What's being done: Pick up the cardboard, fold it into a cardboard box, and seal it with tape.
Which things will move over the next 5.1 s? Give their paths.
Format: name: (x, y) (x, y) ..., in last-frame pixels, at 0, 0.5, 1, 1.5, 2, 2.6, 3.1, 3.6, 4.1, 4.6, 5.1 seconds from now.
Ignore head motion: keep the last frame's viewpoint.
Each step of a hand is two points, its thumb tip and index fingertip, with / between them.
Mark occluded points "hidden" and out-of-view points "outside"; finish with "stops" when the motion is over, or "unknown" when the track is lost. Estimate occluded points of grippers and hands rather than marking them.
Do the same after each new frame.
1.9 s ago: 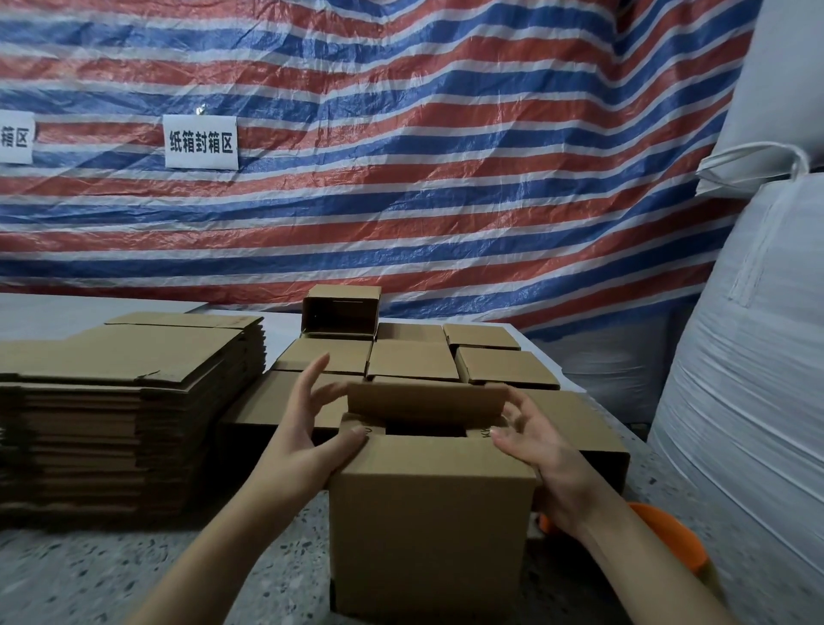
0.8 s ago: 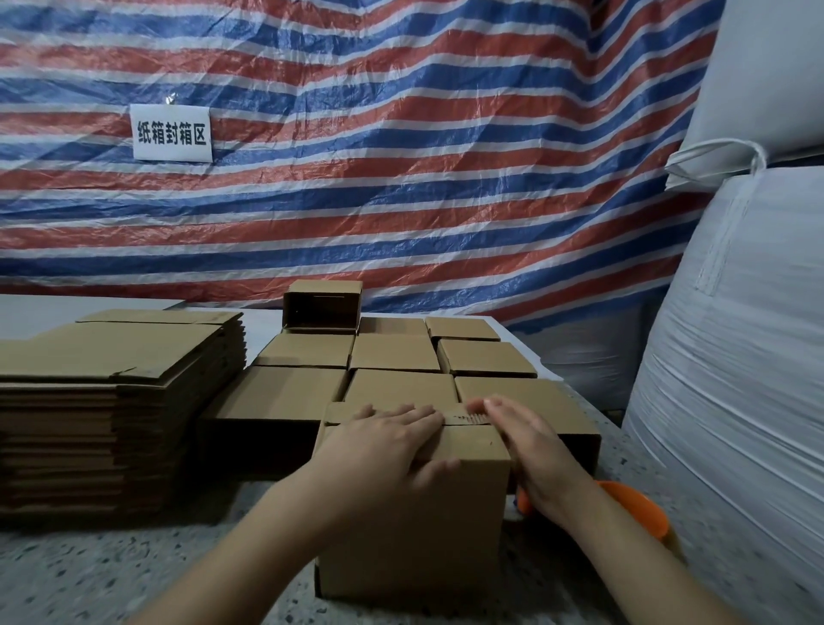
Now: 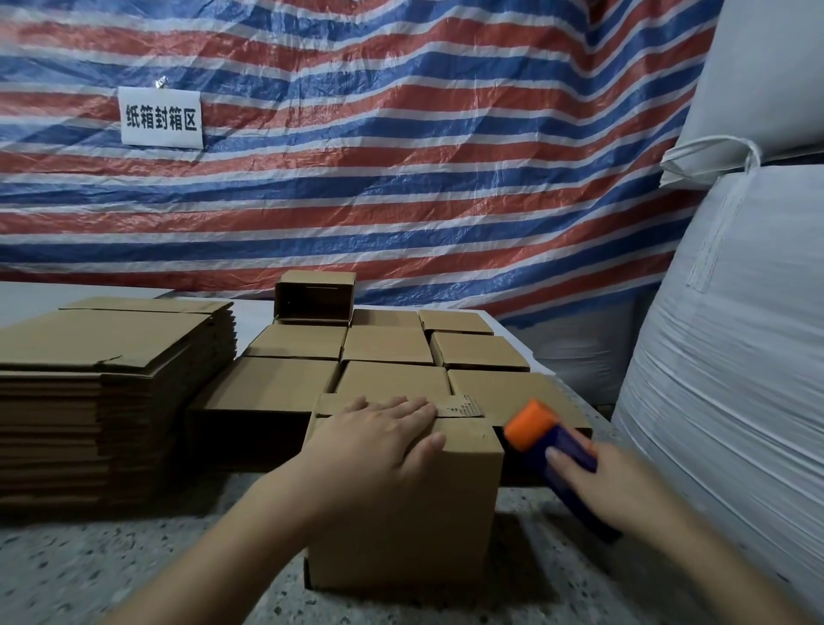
orange and blue tape dispenser: (566, 470) (472, 333) (423, 354) (433, 356) (495, 357) (466, 363) (458, 366) (463, 364) (458, 367) (463, 365) (535, 386)
left hand: (442, 434)/(443, 396) (383, 346)/(403, 369) (337, 310)/(368, 352) (344, 350)/(356, 359) (309, 362)/(315, 364) (282, 385)/(291, 411) (298, 409)/(309, 446) (305, 409)/(319, 451) (336, 417)/(312, 379) (384, 436)/(356, 378) (406, 439)/(366, 390)
right hand: (545, 449)/(566, 478) (473, 266)/(463, 315) (403, 305)/(422, 340) (403, 310)/(428, 346) (450, 326)/(472, 346) (421, 341)/(457, 349) (415, 348)/(454, 352) (413, 346)/(453, 354) (412, 347)/(452, 352) (418, 349)/(454, 351) (473, 373)/(522, 380)

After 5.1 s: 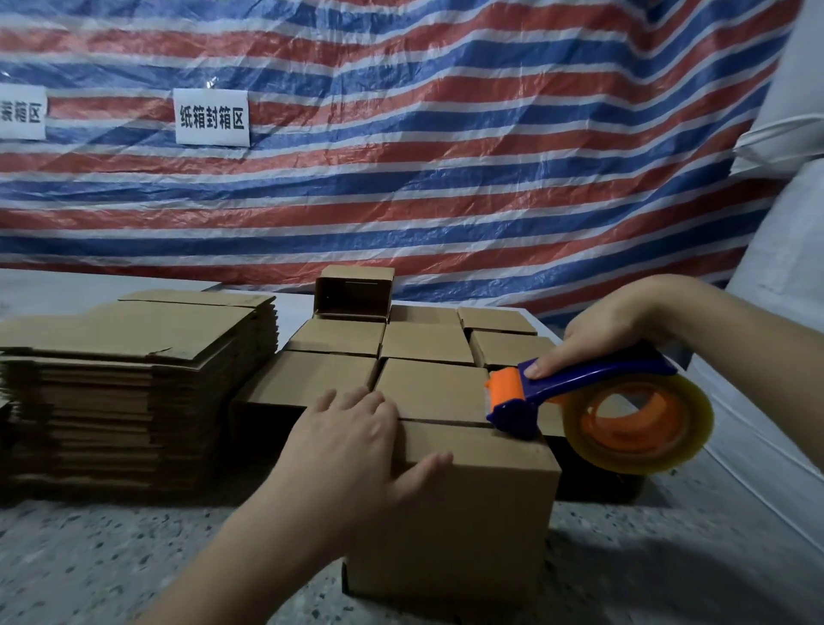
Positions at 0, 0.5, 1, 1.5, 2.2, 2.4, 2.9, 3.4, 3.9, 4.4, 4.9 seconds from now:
brown cardboard box: (451, 505) (450, 500) (447, 497) (445, 495) (446, 497) (446, 497) (444, 499) (440, 500) (445, 500) (452, 507) (433, 514)
orange and blue tape dispenser: (612, 406) (627, 404) (660, 427) (739, 418) (645, 522) (643, 523) (682, 540) stops
left hand: (454, 451)/(408, 393) (490, 474)/(452, 395) (548, 475)/(484, 382) (564, 486)/(521, 399) (567, 488)/(539, 417) (568, 489)/(538, 417) (562, 485)/(539, 413) (559, 481)/(537, 409) (556, 462)/(524, 388) (373, 402)/(358, 363) (348, 416)/(361, 431)
right hand: (525, 381)/(578, 390) (546, 374)/(594, 388) (572, 392)/(621, 409) (628, 404)/(678, 412) (588, 527)/(630, 516) (595, 490)/(645, 510) (538, 440)/(517, 448) (524, 454)/(521, 448) (538, 453)/(511, 435) (531, 475)/(537, 406) (508, 399)/(498, 462)

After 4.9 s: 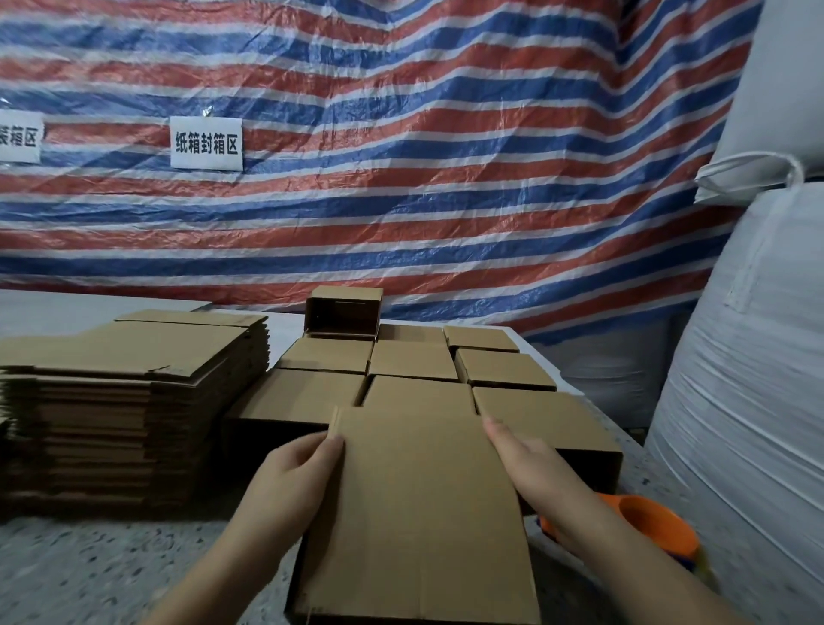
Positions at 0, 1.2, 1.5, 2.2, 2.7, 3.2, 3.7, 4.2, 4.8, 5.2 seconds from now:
brown cardboard box: (415, 518) (433, 291) (430, 282) (413, 310) stops
brown cardboard box: (142, 344) (142, 344) (142, 344) (142, 344) (142, 344) (142, 344) (142, 344) (158, 348) (179, 359) (322, 299)
left hand: (337, 428)/(348, 441) (376, 265)/(378, 272) (396, 258)/(394, 264) (388, 289)/(377, 290) (389, 276)/(381, 291) (382, 303)/(378, 334) (324, 322)/(294, 371) (223, 358)/(187, 354) (237, 381)/(254, 369) (261, 189)/(261, 189)
right hand: (485, 411)/(478, 471) (487, 270)/(469, 285) (466, 275)/(456, 281) (444, 297)/(445, 306) (457, 279)/(457, 290) (437, 299)/(434, 317) (430, 331)/(413, 391) (394, 321)/(372, 365) (360, 328)/(348, 356) (456, 221)/(438, 243)

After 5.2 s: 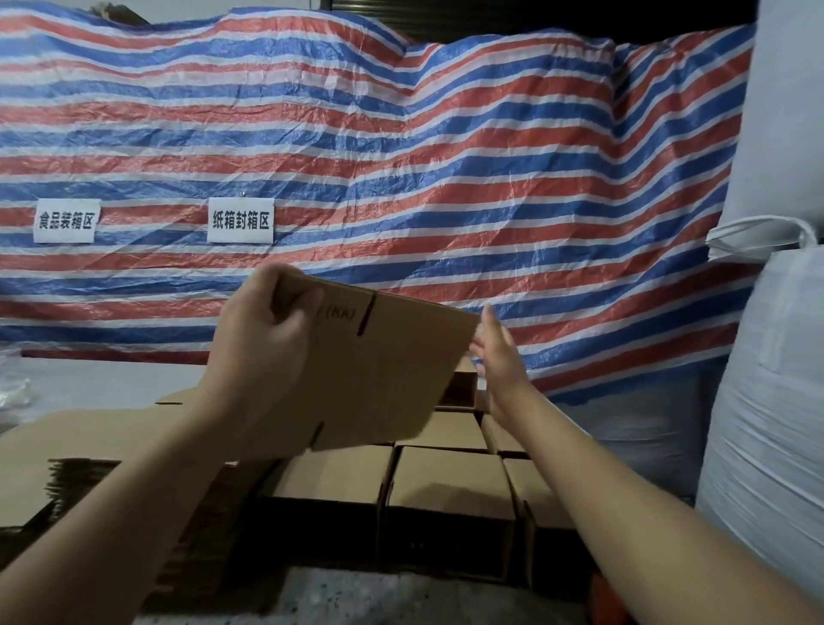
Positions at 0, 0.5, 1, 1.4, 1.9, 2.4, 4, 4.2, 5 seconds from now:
brown cardboard box: (348, 367) (442, 430) (444, 562) (448, 566) (451, 569) (456, 592) (465, 598) stops
left hand: (312, 287)/(312, 287) (371, 322)/(364, 331) (372, 463)/(371, 472) (386, 453)/(372, 467) (387, 455)/(367, 465) (384, 473)/(412, 458) (405, 524)/(390, 486) (404, 529)/(410, 528) unknown
right hand: (483, 302)/(464, 318) (549, 313)/(535, 338) (541, 459)/(524, 485) (543, 459)/(510, 482) (549, 466)/(528, 497) (564, 479)/(539, 471) (578, 512)/(541, 556) (576, 508)/(530, 538) unknown

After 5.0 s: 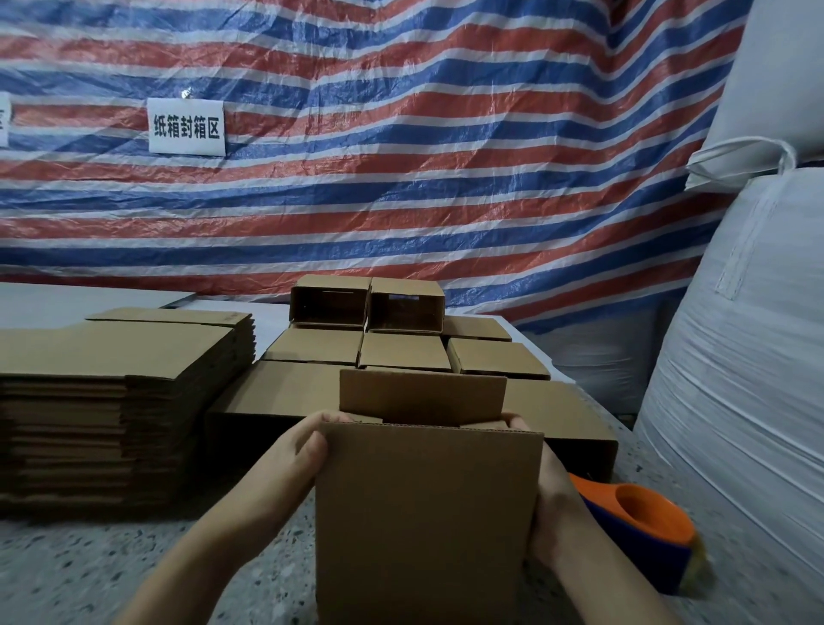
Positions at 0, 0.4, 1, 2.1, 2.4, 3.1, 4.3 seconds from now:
brown cardboard box: (424, 505) (423, 506) (424, 513) (425, 525) (422, 527) (421, 524) (423, 511)
orange and blue tape dispenser: (636, 531) (636, 531) (636, 531) (636, 531) (607, 527) (590, 396) (441, 369)

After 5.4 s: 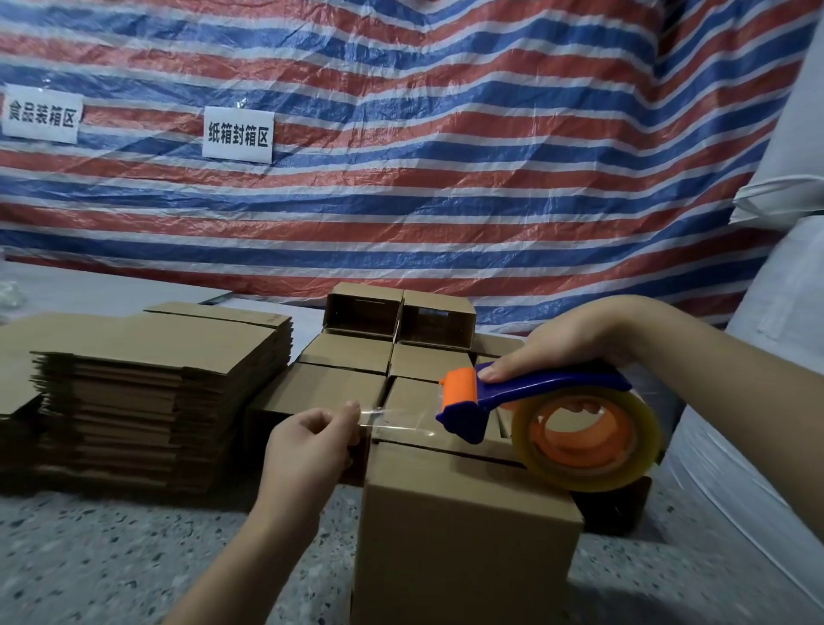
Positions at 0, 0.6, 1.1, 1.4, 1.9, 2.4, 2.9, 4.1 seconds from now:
orange and blue tape dispenser: (560, 423) (547, 421) (546, 423) (549, 421) (550, 419) (556, 416) (631, 451) (695, 479)
left hand: (354, 403)/(361, 439) (348, 430)/(352, 465) (362, 435)/(364, 480) (338, 434)/(350, 444) (401, 440)/(386, 394) (468, 493)/(422, 400) (481, 505)/(451, 409) (609, 538)/(564, 427)
right hand: (482, 379)/(517, 393) (470, 388)/(507, 401) (468, 387)/(506, 403) (469, 389)/(506, 403) (464, 387)/(502, 398) (473, 387)/(521, 401) (543, 419)/(589, 427) (601, 451)/(645, 459)

